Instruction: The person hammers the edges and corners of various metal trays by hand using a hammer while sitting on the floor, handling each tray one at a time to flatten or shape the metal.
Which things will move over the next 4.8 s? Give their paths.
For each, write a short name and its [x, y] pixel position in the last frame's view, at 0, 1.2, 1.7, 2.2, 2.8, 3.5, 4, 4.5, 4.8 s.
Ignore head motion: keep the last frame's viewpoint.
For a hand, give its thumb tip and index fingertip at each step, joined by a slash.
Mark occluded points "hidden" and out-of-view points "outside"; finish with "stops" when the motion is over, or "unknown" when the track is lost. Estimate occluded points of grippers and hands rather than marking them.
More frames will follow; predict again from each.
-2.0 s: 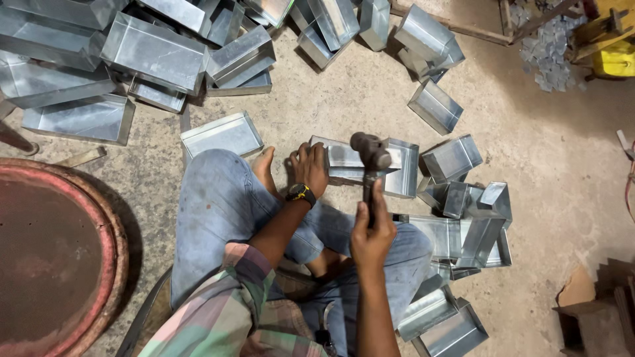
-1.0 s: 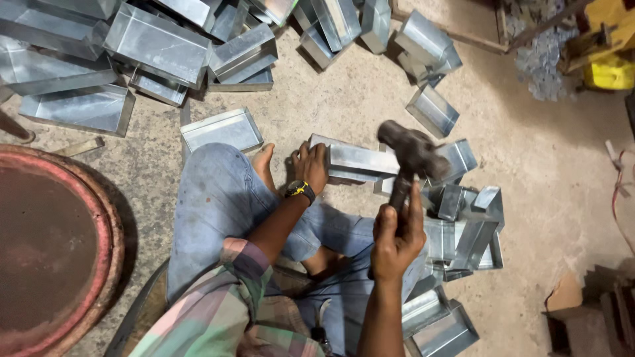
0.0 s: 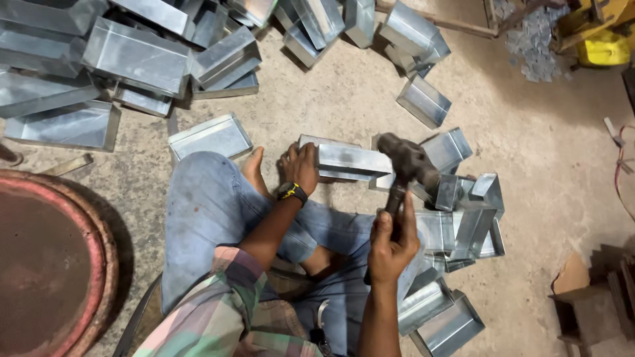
ball-peen hammer: [398, 193] [375, 185] [391, 198] [396, 188] [387, 204] [395, 200] [382, 197] [389, 204] [400, 204]
galvanized metal tray: [353, 163] [345, 159] [338, 159] [345, 160] [300, 187] [313, 166] [320, 147] [315, 162] [323, 203]
left hand: [312, 165]/[312, 142] [309, 166]/[307, 147] [320, 150]/[328, 133] [343, 147]/[347, 141] [321, 161]/[315, 145] [354, 146]/[360, 133] [310, 169]/[337, 126] [321, 182]/[318, 139] [334, 204]/[329, 211]
right hand: [383, 217]/[406, 196] [365, 205]/[385, 186] [381, 214]/[402, 194] [386, 205]/[401, 183] [379, 222]/[394, 202] [387, 213]/[403, 198] [376, 214]/[390, 196] [385, 217]/[398, 199] [393, 226]/[410, 205]

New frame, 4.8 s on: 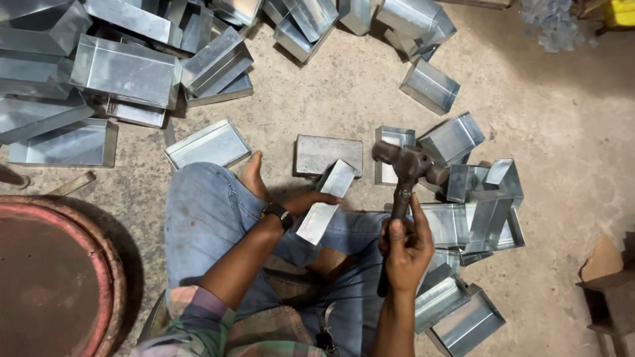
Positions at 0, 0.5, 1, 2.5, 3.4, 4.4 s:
ball-peen hammer: [402, 200] [388, 187] [436, 191] [370, 187] [383, 218] [358, 212]
galvanized metal tray: [325, 201] [325, 194] [327, 143] [327, 132] [136, 33] [136, 33]
galvanized metal tray: [395, 156] [395, 156] [395, 156] [395, 156] [395, 156] [403, 145]
left hand: [338, 201]/[335, 208] [334, 194]/[330, 202] [339, 176]/[295, 128] [338, 161]/[299, 116] [265, 95]/[280, 64] [395, 174]/[395, 172]
right hand: [395, 224]/[413, 200] [383, 209]/[397, 185] [429, 211]/[451, 183] [367, 211]/[378, 189] [379, 221]/[392, 207] [348, 230]/[363, 208]

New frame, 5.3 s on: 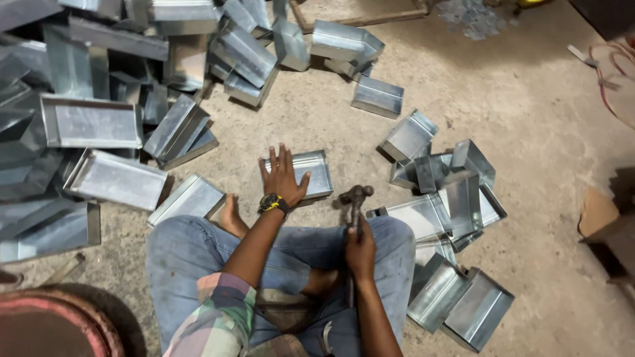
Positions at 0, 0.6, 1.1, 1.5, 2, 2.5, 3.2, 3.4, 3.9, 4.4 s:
ball-peen hammer: [355, 220] [344, 190] [347, 192] [341, 189] [362, 193] [346, 187] [358, 193] [337, 190] [372, 192] [349, 188]
galvanized metal tray: [298, 177] [296, 169] [294, 179] [293, 191] [305, 178] [295, 166] [297, 196] [296, 195] [292, 182] [292, 182]
left hand: [308, 173]/[285, 147] [303, 170]/[285, 140] [301, 188]/[283, 150] [301, 203]/[284, 165] [301, 192]/[295, 165] [304, 176]/[285, 141] [306, 211]/[290, 171] [307, 208]/[291, 168] [289, 178]/[292, 169] [293, 185]/[292, 170]
right hand: [352, 226]/[360, 210] [342, 207]/[350, 189] [346, 209]/[354, 190] [341, 205]/[347, 187] [360, 208]/[368, 191] [346, 205]/[353, 187] [352, 214]/[363, 196] [337, 206]/[343, 187] [365, 207]/[378, 189] [357, 196]/[365, 175]

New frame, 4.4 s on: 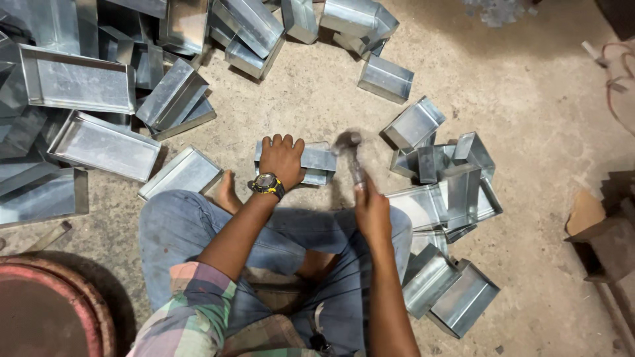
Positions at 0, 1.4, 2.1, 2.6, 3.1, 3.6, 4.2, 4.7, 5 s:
ball-peen hammer: [357, 174] [296, 183] [409, 175] [371, 176] [482, 211] [367, 175] [438, 213] [340, 182] [310, 191]
galvanized metal tray: [296, 163] [316, 157] [298, 165] [295, 155] [281, 164] [281, 162] [281, 167] [306, 164] [309, 165]
left hand: [298, 165]/[298, 150] [277, 175]/[263, 155] [288, 151]/[289, 145] [268, 156]/[262, 140] [284, 160]/[284, 151] [283, 158]/[283, 151] [243, 175]/[215, 157] [272, 179]/[262, 163] [276, 182]/[264, 163]
right hand: [365, 183]/[376, 162] [304, 200]/[311, 180] [391, 197]/[409, 170] [372, 197]/[380, 178] [424, 211]/[448, 180] [360, 202]/[371, 182] [405, 236]/[424, 200] [323, 203]/[333, 191] [302, 205]/[310, 192]

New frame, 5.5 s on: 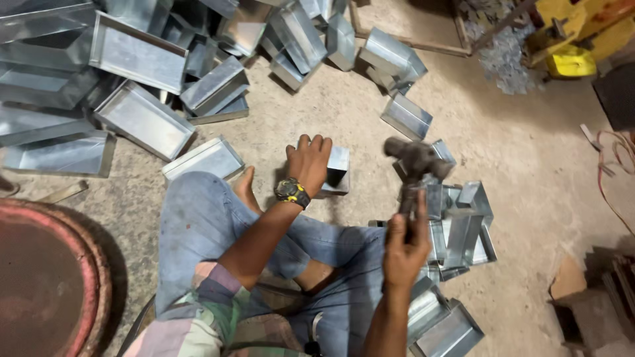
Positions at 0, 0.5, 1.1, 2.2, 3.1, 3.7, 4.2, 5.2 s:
ball-peen hammer: [409, 196] [384, 183] [379, 185] [345, 198] [384, 195] [391, 200] [375, 195] [384, 229]
galvanized metal tray: [327, 169] [327, 166] [344, 171] [341, 176] [327, 172] stops
left hand: [320, 159]/[324, 150] [327, 156]/[330, 149] [305, 175]/[305, 161] [303, 180]/[301, 160] [290, 178]/[288, 159] [307, 164]/[312, 151] [321, 158]/[325, 153] [320, 172]/[319, 157]
right hand: [398, 217]/[423, 195] [379, 205]/[393, 182] [363, 205]/[388, 182] [338, 212]/[352, 193] [374, 218]/[394, 197] [382, 222]/[398, 200] [373, 217]/[383, 195] [380, 232]/[390, 220]

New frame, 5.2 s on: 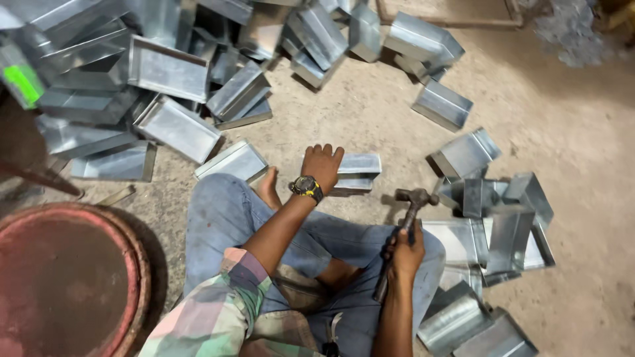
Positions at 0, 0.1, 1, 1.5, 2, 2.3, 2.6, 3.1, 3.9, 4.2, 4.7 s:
ball-peen hammer: [407, 226] [408, 223] [407, 227] [406, 229] [404, 229] [371, 226] [367, 215] [380, 225] [415, 207] [431, 206] [388, 200]
galvanized metal tray: [345, 171] [338, 175] [336, 178] [274, 105] outside stops
galvanized metal tray: [452, 242] [452, 242] [452, 242] [452, 242] [452, 242] [452, 242] [451, 238] [395, 177] [348, 162] [349, 160] [343, 163]
left hand: [337, 168]/[335, 153] [329, 166]/[325, 163] [317, 169]/[311, 179] [262, 107]/[268, 127] [254, 93]/[246, 93] [407, 191]/[406, 179] [424, 226]/[423, 221] [372, 146]/[368, 145] [359, 163]/[339, 135] [358, 159]/[342, 131] [353, 166]/[341, 136]
right hand: [401, 230]/[414, 216] [403, 228]/[417, 215] [399, 233]/[414, 222] [399, 229]/[414, 216] [392, 236]/[412, 225] [366, 244]/[377, 227] [356, 246]/[364, 231] [373, 243]/[387, 215] [402, 230]/[419, 215] [411, 222]/[431, 211] [384, 221]/[395, 204]

